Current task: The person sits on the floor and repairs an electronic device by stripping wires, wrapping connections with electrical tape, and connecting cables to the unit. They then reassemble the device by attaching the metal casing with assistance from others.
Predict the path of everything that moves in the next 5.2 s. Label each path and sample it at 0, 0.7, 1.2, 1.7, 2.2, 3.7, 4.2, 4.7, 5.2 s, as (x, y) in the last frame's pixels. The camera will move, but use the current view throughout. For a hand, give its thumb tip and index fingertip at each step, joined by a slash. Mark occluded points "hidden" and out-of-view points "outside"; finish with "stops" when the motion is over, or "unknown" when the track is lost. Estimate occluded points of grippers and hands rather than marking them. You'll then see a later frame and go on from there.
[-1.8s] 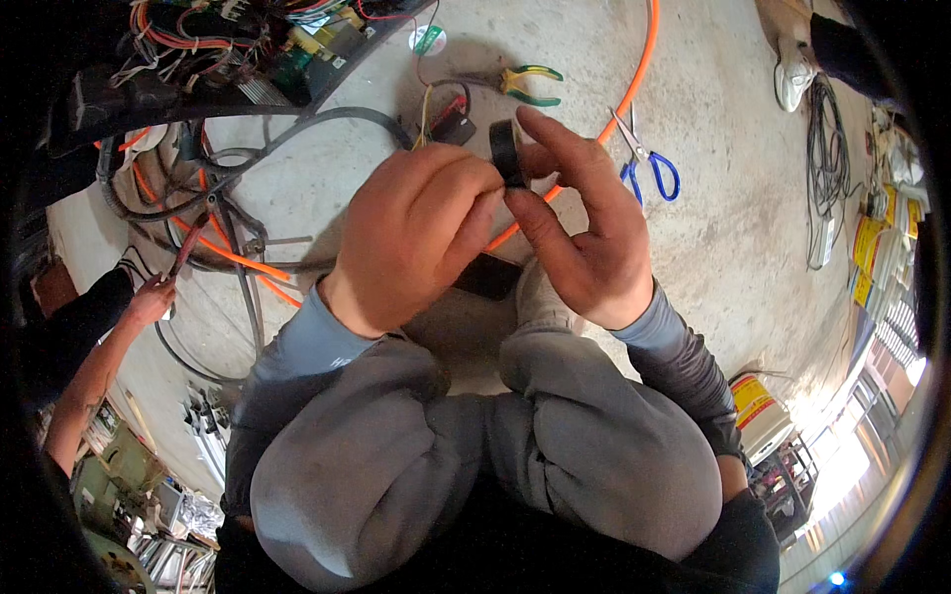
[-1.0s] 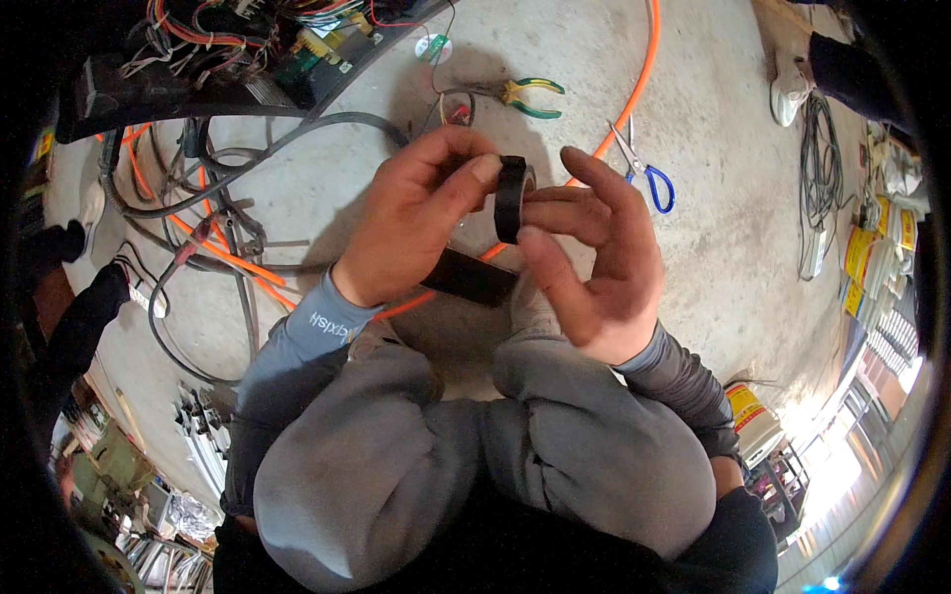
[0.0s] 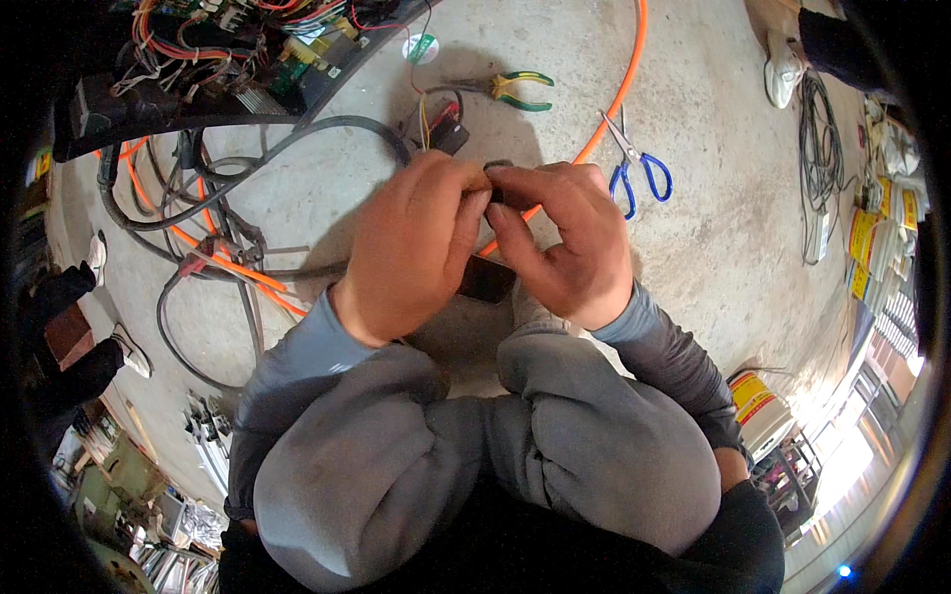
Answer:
black electrical tape roll: (498, 178) (494, 185) (492, 174) (500, 155) (493, 148) (456, 198) (477, 157) (500, 183) (494, 161)
left hand: (480, 196)/(478, 175) (473, 203)/(474, 181) (484, 208)/(482, 195) (487, 157)/(493, 161) (485, 158)/(495, 160) (465, 214)/(462, 183) (468, 207)/(470, 182) (492, 246)/(488, 230) (475, 217)/(464, 195)
right hand: (509, 219)/(502, 177) (510, 203)/(511, 183) (510, 218)/(508, 196) (503, 204)/(506, 184) (497, 200)/(503, 176) (500, 198)/(517, 181) (500, 198)/(508, 165) (515, 222)/(486, 161) (506, 195)/(501, 143)

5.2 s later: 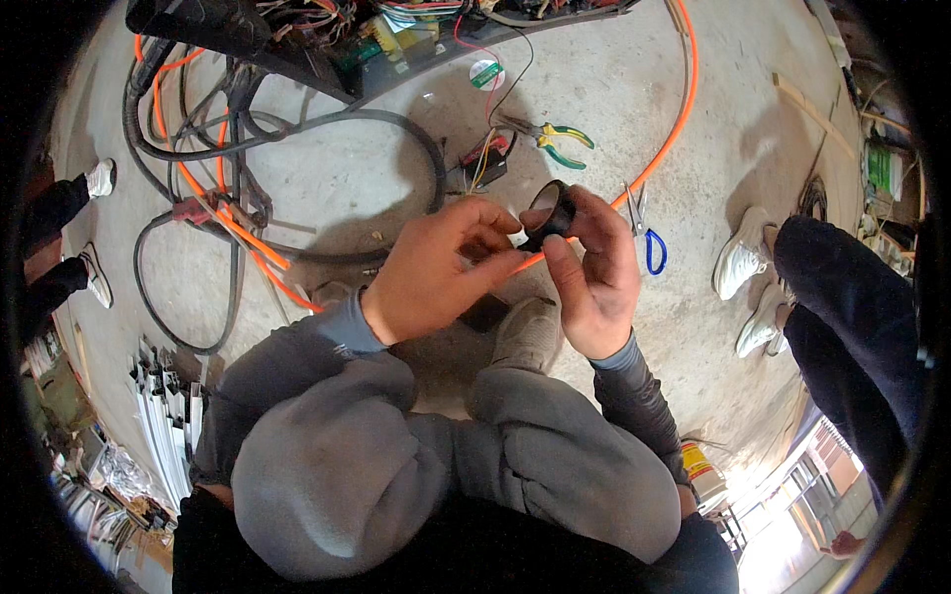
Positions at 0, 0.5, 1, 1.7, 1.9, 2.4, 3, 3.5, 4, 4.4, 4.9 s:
black electrical tape roll: (548, 214) (513, 261) (524, 237) (527, 234) (524, 242) (527, 218) (532, 260) (522, 243) (540, 239) (525, 244) hidden
thin yellow and white wire bundle: (480, 171) (481, 167) (487, 183) (467, 178) (468, 179) (471, 181) (475, 177) (483, 192) (471, 194) hidden hidden
left hand: (515, 257)/(508, 234) (500, 227)/(502, 213) (507, 252)/(515, 244) (492, 265)/(510, 243) (490, 263)/(513, 237) (491, 260)/(500, 241) (508, 251)/(508, 235) (514, 265)/(507, 272) (527, 272)/(522, 245) (504, 263)/(506, 228) (555, 252)/(554, 240)
right hand: (550, 246)/(560, 200) (524, 297)/(550, 224) (533, 267)/(539, 236) (529, 271)/(535, 254) (523, 269)/(534, 243) (527, 260)/(545, 201) (546, 285)/(560, 222) (542, 277)/(535, 248) (552, 267)/(547, 249) (535, 254)/(529, 225) (558, 249)/(573, 210)

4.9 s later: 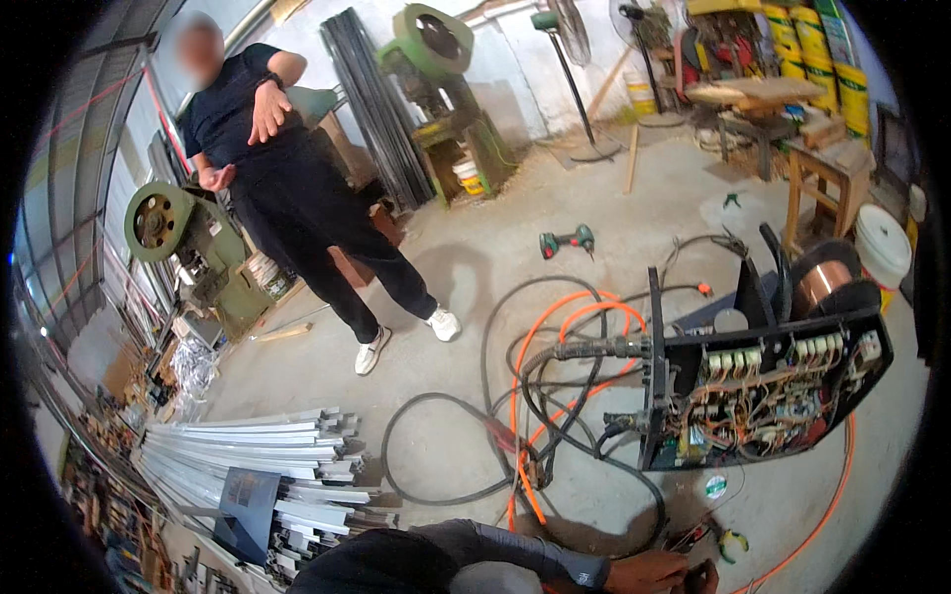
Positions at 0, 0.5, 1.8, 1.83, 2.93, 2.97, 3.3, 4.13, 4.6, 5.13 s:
thin yellow and white wire bundle: hidden hidden hidden hidden hidden hidden (682, 497) (665, 516) (684, 509) (659, 525)
left hand: (676, 585)/(679, 580) (672, 568)/(677, 566) (672, 543)/(679, 528) (672, 543)/(678, 527) (661, 525)/(655, 521) (658, 525)/(653, 522) (665, 545)/(674, 536) (657, 560)/(658, 552) (668, 530)/(671, 522) (638, 538)/(643, 532)
right hand: (679, 584)/(702, 563) (679, 585)/(701, 560) (672, 540)/(679, 542) (672, 539)/(679, 541) (659, 542)/(661, 538) (654, 546)/(655, 542) (673, 558)/(684, 543) (666, 566)/(675, 556) (677, 577)/(683, 571) (653, 578)/(666, 562)

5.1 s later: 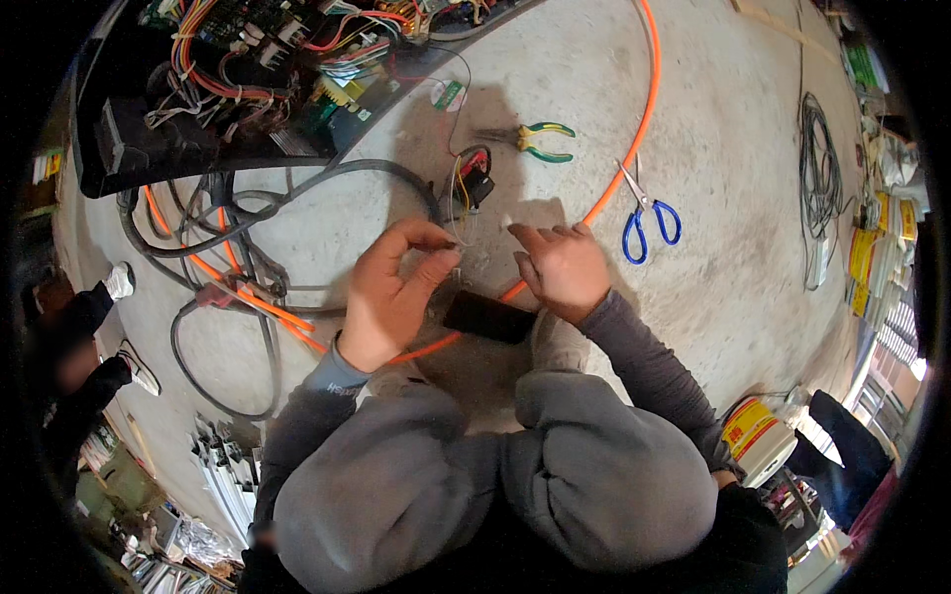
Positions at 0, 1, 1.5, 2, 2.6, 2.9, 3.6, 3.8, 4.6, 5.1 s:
black electrical tape roll: hidden (495, 259) (495, 259) (495, 259) (495, 259) (495, 259) (500, 269) (503, 278) (553, 262) (526, 239)
thin yellow and white wire bundle: (452, 215) (459, 224) (447, 263) (429, 260) (490, 260) (478, 246) (442, 215) (462, 230) (475, 232) (498, 235)
left hand: (441, 256)/(441, 242) (449, 202)/(461, 198) (419, 183)/(452, 175) (411, 222)/(385, 182) (474, 270)/(480, 250) (464, 257)/(465, 242) (462, 239)/(466, 219) (482, 251)/(489, 234) (480, 249)/(482, 227) (490, 250)/(490, 230)
right hand: (523, 259)/(518, 231) (495, 298)/(497, 283) (452, 282)/(434, 279) (471, 304)/(465, 305) (519, 269)/(506, 246) (504, 265)/(503, 243) (520, 311)/(522, 286) (510, 326)/(523, 295) (523, 267)/(527, 253) (512, 254)/(518, 242)

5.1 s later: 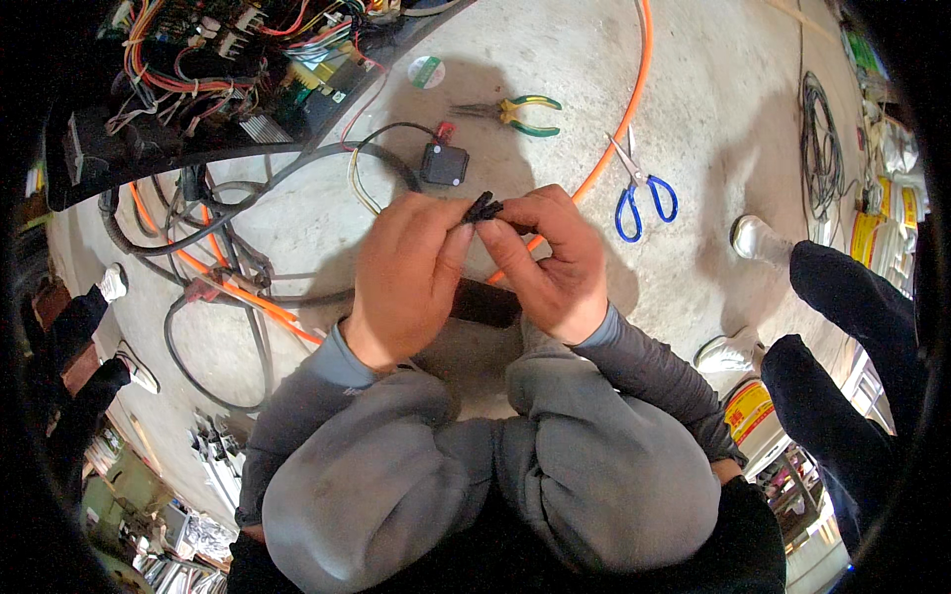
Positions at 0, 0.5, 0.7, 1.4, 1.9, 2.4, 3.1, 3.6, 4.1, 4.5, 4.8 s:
black electrical tape roll: (502, 217) (498, 230) (493, 247) (490, 213) (488, 201) (512, 230) (497, 208) (516, 226) (488, 206) (497, 234) (483, 227)
thin yellow and white wire bundle: (473, 214) (478, 223) (373, 210) (369, 211) (378, 215) (455, 212) (435, 229) (356, 182) (372, 205) (370, 166) (369, 188)
left hand: (463, 230)/(464, 209) (462, 239)/(459, 226) (463, 254)/(460, 239) (474, 246)/(474, 232) (482, 246)/(475, 232) (479, 201)/(476, 189) (474, 232)/(471, 213) (471, 185)/(470, 183) (475, 231)/(482, 227) (473, 184)/(487, 191) (449, 201)/(465, 203)
right hand: (488, 234)/(495, 221) (491, 246)/(500, 199) (487, 265)/(480, 219) (497, 259)/(496, 220) (520, 237)/(525, 157) (513, 274)/(530, 201) (506, 257)/(502, 190) (534, 238)/(554, 156) (515, 203)/(512, 135) (531, 269)/(551, 186) (494, 250)/(496, 196)

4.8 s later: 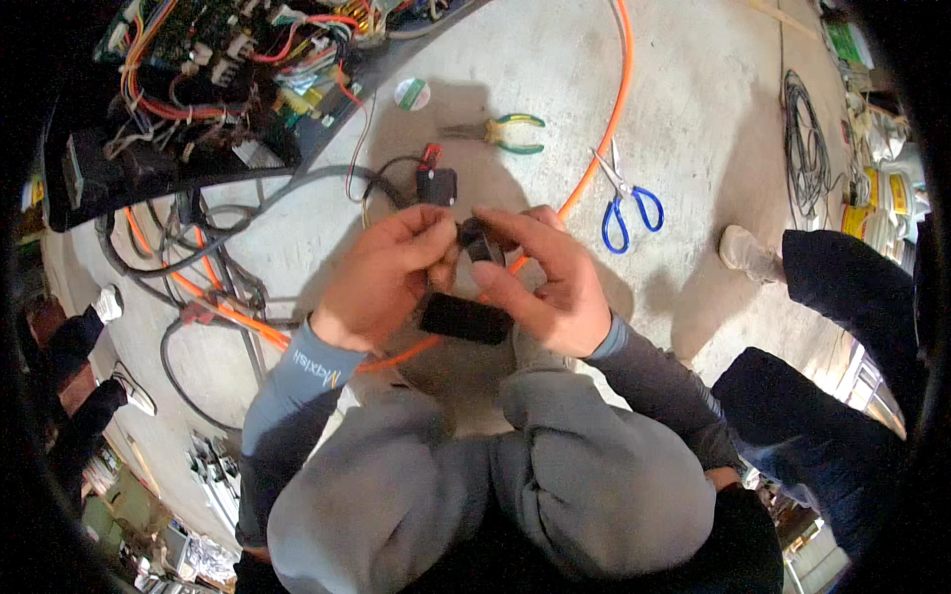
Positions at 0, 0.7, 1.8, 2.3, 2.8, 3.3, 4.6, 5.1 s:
black electrical tape roll: (481, 245) (490, 221) (503, 210) (500, 238) (507, 246) (512, 282) (495, 258) (513, 251)
thin yellow and white wire bundle: (367, 208) hidden (375, 217) (354, 212) (438, 257) (431, 259) (366, 216) (473, 249)
left hand: (447, 220)/(462, 221) (429, 213)/(429, 196) (472, 203)/(474, 193) (480, 218)/(480, 190) (483, 245)/(492, 219) (482, 259)/(491, 233) (475, 252)/(481, 223) (482, 259)/(490, 235)
right hand: (492, 267)/(493, 214) (465, 236)/(470, 199) (518, 241)/(543, 175) (511, 270)/(518, 232) (509, 259)/(522, 228) (510, 280)/(510, 232) (508, 287)/(514, 231) (504, 276)/(521, 221)

